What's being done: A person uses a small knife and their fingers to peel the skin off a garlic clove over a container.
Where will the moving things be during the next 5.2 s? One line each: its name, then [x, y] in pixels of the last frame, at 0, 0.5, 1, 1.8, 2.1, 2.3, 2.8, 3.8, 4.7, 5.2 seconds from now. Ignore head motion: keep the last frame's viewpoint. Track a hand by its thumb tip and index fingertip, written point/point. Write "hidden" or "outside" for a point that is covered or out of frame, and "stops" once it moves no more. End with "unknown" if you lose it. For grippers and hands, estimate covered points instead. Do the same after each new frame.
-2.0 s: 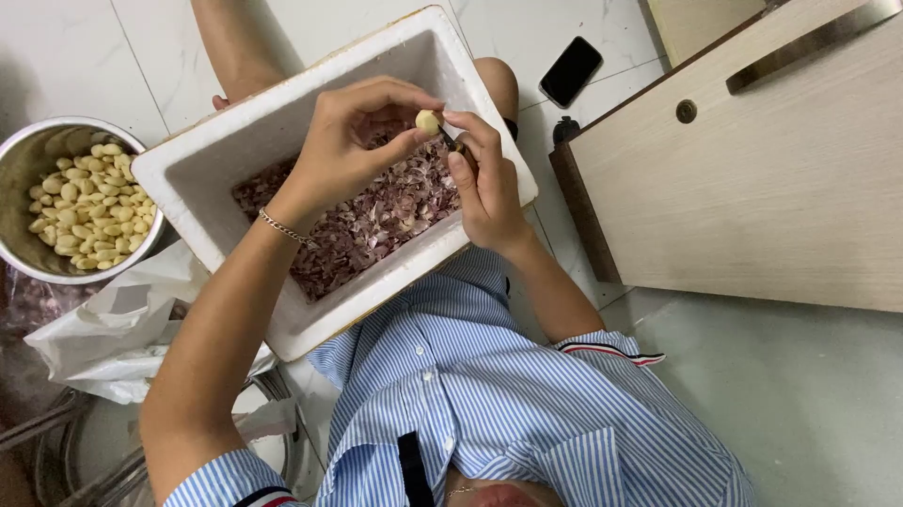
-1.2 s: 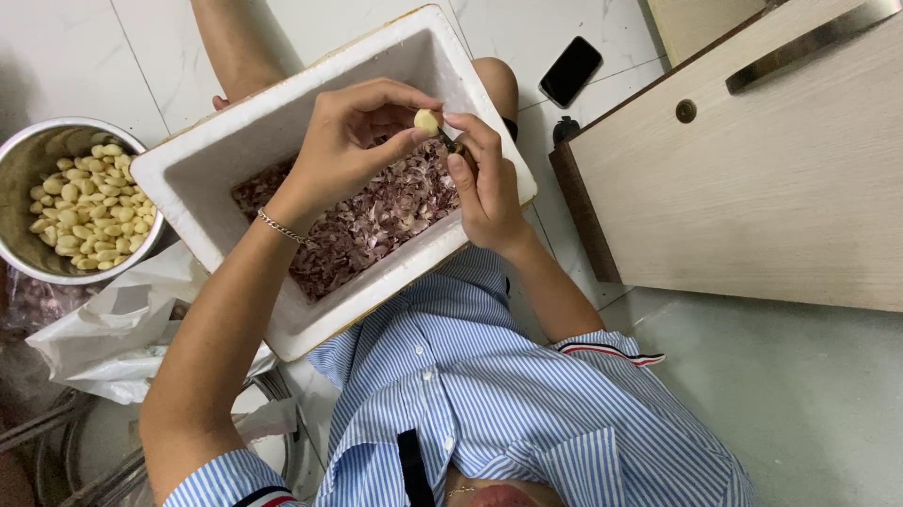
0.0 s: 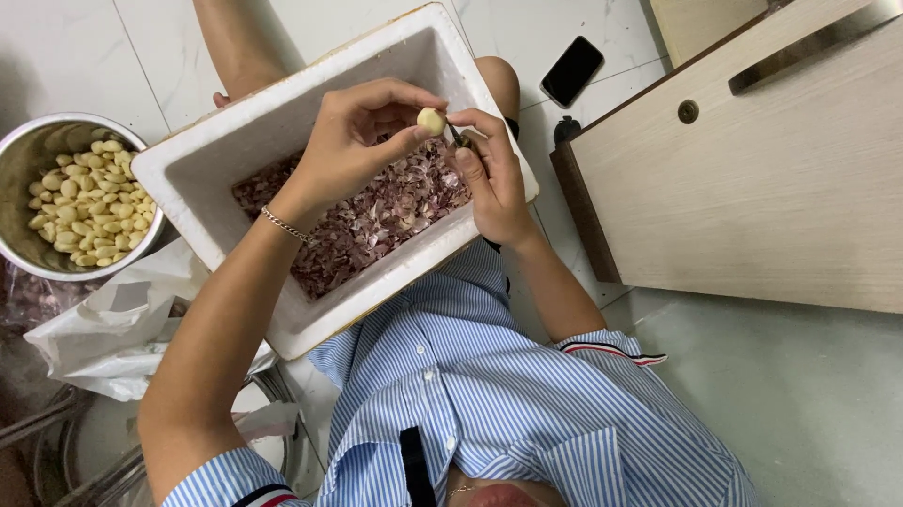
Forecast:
garlic clove: [430, 121] [430, 117] [430, 107] [433, 120] [429, 117] [429, 115] [413, 114] [406, 95] [415, 114] [416, 116]
left hand: [432, 128]/[445, 104] [428, 122]/[442, 94] [422, 112]/[427, 88] [434, 140]/[444, 105] [432, 138]/[441, 103] [431, 138]/[438, 98] [430, 135]/[407, 101] [415, 98]/[392, 95] [425, 113]/[393, 121] [420, 106]/[391, 127]
right hand: [462, 148]/[452, 119] [462, 147]/[451, 121] [457, 152]/[444, 127] [459, 160]/[443, 139] [463, 159]/[448, 135] [467, 154]/[454, 128] [463, 158]/[449, 133] [431, 149]/[419, 136] [441, 154]/[438, 105] [443, 147]/[429, 113]

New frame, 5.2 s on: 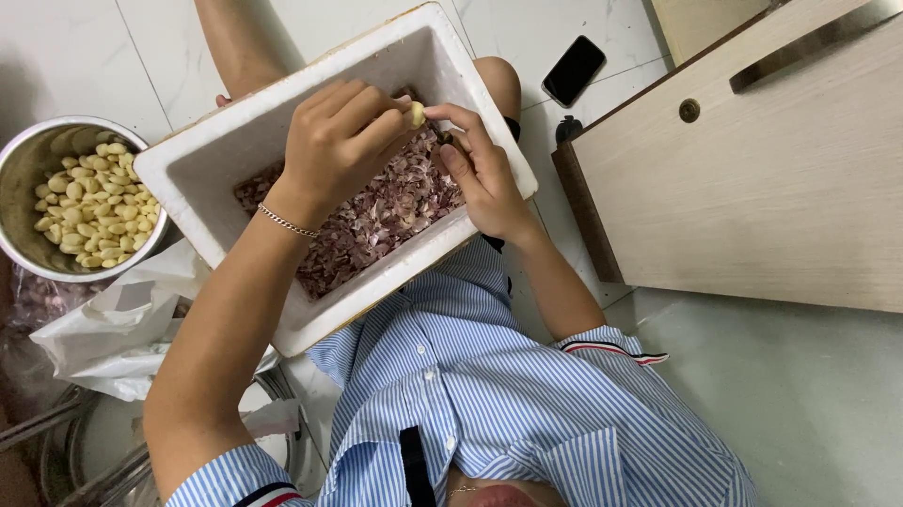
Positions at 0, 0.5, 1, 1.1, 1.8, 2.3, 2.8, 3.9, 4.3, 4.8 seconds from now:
garlic clove: [415, 114] [410, 101] [407, 90] [406, 89] [402, 87] [417, 92] [430, 113] [426, 113] [429, 116] [437, 130]
left hand: [419, 104]/[391, 125] [421, 110]/[400, 101] [409, 89]/[410, 69] [406, 87]/[412, 71] [403, 88]/[403, 68] [415, 107]/[420, 64] [430, 129]/[437, 92] [430, 130]/[428, 99] [433, 133]/[431, 103] [442, 143]/[442, 118]
right hand: [442, 146]/[428, 112] [447, 138]/[435, 104] [427, 148]/[420, 118] [429, 148]/[423, 121] [436, 151]/[440, 158] [459, 154]/[448, 120] [452, 149]/[455, 112] [454, 149]/[445, 106] [455, 147]/[446, 107] [459, 142]/[451, 111]

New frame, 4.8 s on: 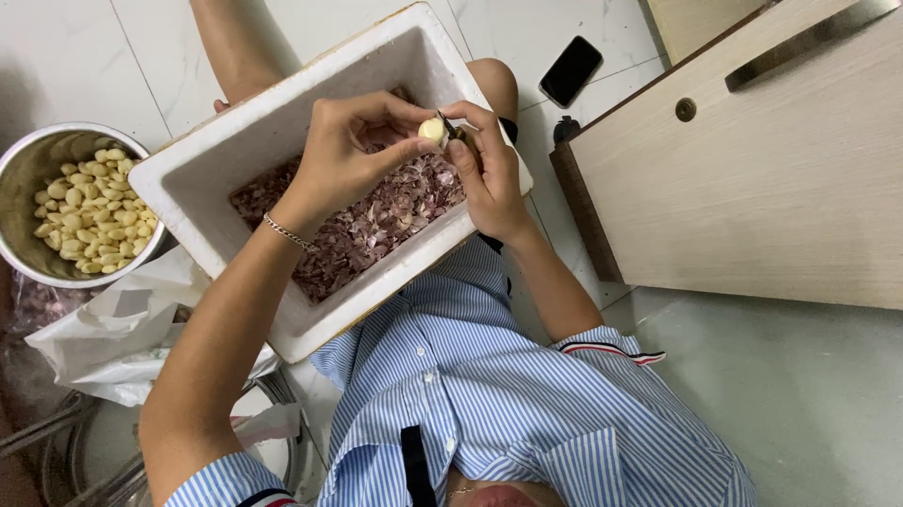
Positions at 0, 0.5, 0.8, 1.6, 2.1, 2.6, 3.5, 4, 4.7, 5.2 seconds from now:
garlic clove: [432, 132] [419, 110] [372, 60] [394, 88] [405, 102] [430, 129] [442, 140] [416, 118] stops
small wooden-handled knife: [454, 134] [453, 131] [443, 130] [423, 169] [420, 183] [479, 143] [481, 132] [447, 151] [443, 146] [441, 144]
left hand: [437, 145]/[436, 121] [425, 130]/[424, 98] [383, 74]/[371, 52] [403, 102]/[395, 67] [411, 100]/[411, 93] [437, 144]/[434, 111] [449, 160]/[445, 123] [419, 120]/[398, 119] [414, 120]/[404, 118] [412, 113]/[402, 115]
right hand: [454, 144]/[446, 114] [450, 141]/[450, 115] [439, 140]/[434, 117] [401, 177]/[421, 166] [390, 194]/[418, 187] [444, 148]/[437, 129] [457, 146]/[445, 135] [443, 158]/[442, 116] [443, 155]/[433, 124] [443, 151]/[430, 122]

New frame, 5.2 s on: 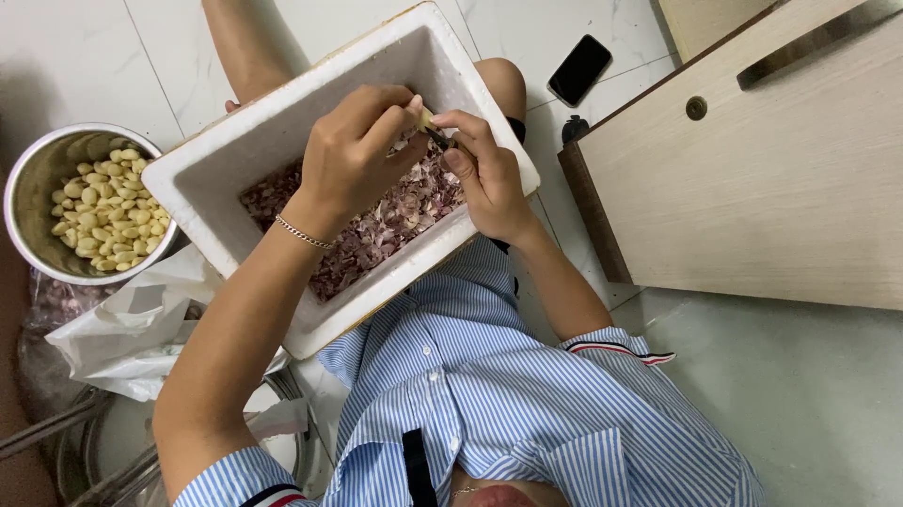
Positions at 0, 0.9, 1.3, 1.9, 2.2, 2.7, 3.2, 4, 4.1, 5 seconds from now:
garlic clove: [423, 117] [424, 118] [428, 120] [408, 98] [405, 93] [399, 91] [418, 92] [439, 108] [440, 108] [423, 104]
small wooden-handled knife: [449, 144] [449, 142] [450, 138] [451, 131] [448, 151] [543, 120] [541, 88] [544, 82] [545, 83] [521, 92]
left hand: [420, 113]/[410, 114] [426, 118]/[413, 110] [431, 117]/[417, 115] [407, 96]/[401, 85] [412, 96]/[397, 84] [403, 101]/[394, 77] [420, 106]/[414, 75] [435, 122]/[438, 95] [436, 120]/[437, 94] [425, 129]/[433, 94]
right hand: [450, 150]/[438, 122] [453, 147]/[434, 129] [464, 140]/[448, 128] [443, 139]/[428, 117] [416, 171]/[444, 168] [539, 65]/[514, 63] [543, 94]/[531, 90] [545, 88]/[540, 90] [543, 87]/[536, 91] [522, 103]/[498, 75]

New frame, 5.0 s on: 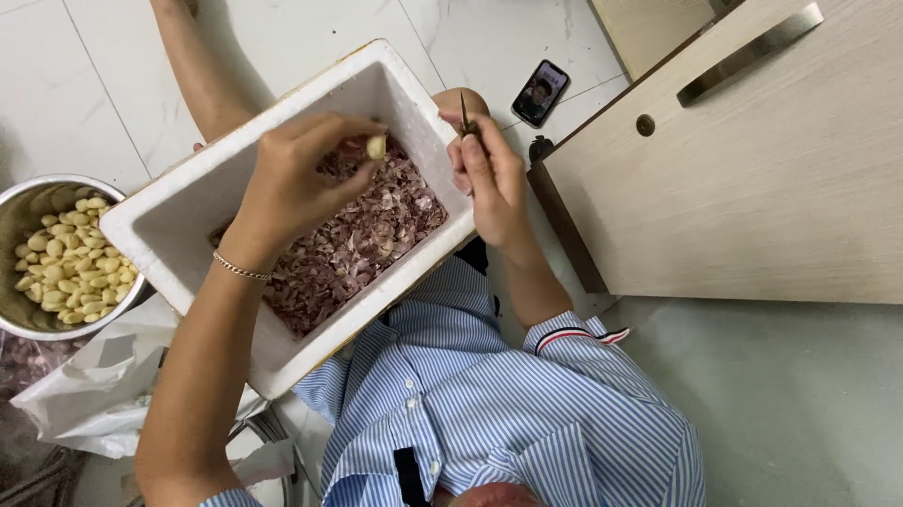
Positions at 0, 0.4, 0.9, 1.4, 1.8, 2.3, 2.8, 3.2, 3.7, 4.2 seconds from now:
small wooden-handled knife: [467, 130] [406, 176] [400, 177] [397, 180] [397, 180] [397, 180] [398, 175] [401, 175] [404, 173] [408, 164]
left hand: [379, 169]/[384, 137] [370, 151]/[362, 116] [375, 155]/[371, 135] [374, 154]/[371, 137] [380, 158]/[372, 145] [375, 156]/[371, 141] [379, 156]/[373, 143] [380, 156]/[372, 144] [379, 153]/[376, 139] [372, 142]/[363, 123]
right hand: [468, 140]/[445, 115] [407, 189]/[388, 183] [406, 190]/[398, 163] [410, 192]/[401, 172] [407, 190]/[395, 156] [410, 193]/[394, 156] [411, 188]/[390, 152] [409, 183]/[386, 148] [416, 176]/[394, 149] [410, 171]/[393, 141]

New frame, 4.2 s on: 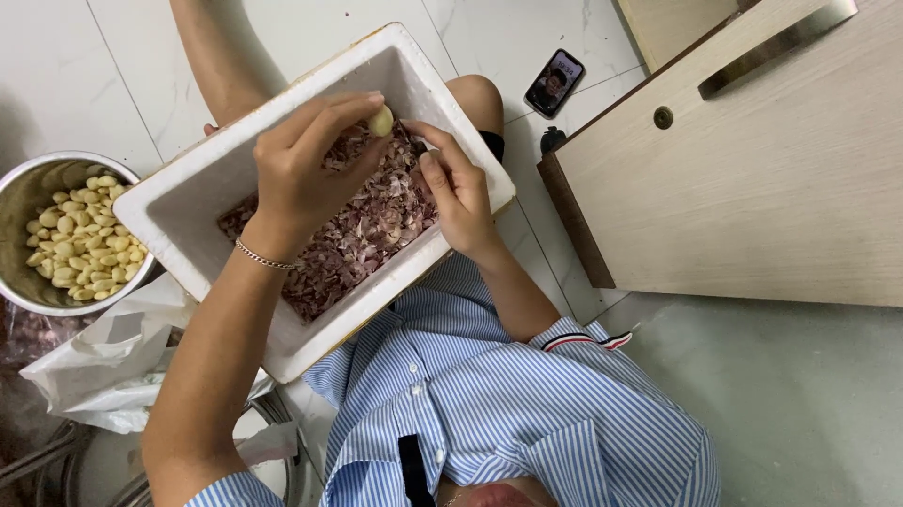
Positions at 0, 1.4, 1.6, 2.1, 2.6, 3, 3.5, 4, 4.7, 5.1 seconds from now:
garlic clove: [380, 121] [390, 131] [390, 131] [388, 131] [388, 131] [389, 131] [392, 135] [377, 120] [379, 120] [401, 142]
small wooden-handled knife: [422, 149] [420, 159] [421, 160] [415, 158] [415, 154] [418, 153] [424, 149] [431, 159] [430, 159] [440, 158]
left hand: [387, 125]/[379, 106] [394, 136]/[386, 121] [392, 137]/[384, 125] [389, 136]/[379, 133] [389, 131]/[379, 131] [386, 132]/[380, 133] [388, 135]/[382, 134] [370, 122]/[384, 101] [376, 120]/[385, 103] [397, 149]/[410, 133]
right hand: [424, 157]/[407, 125] [436, 172]/[418, 134] [429, 168]/[404, 129] [433, 164]/[404, 131] [429, 157]/[396, 126] [431, 157]/[404, 131] [438, 151]/[412, 121] [407, 165]/[398, 154] [420, 167]/[409, 134] [414, 164]/[411, 144]

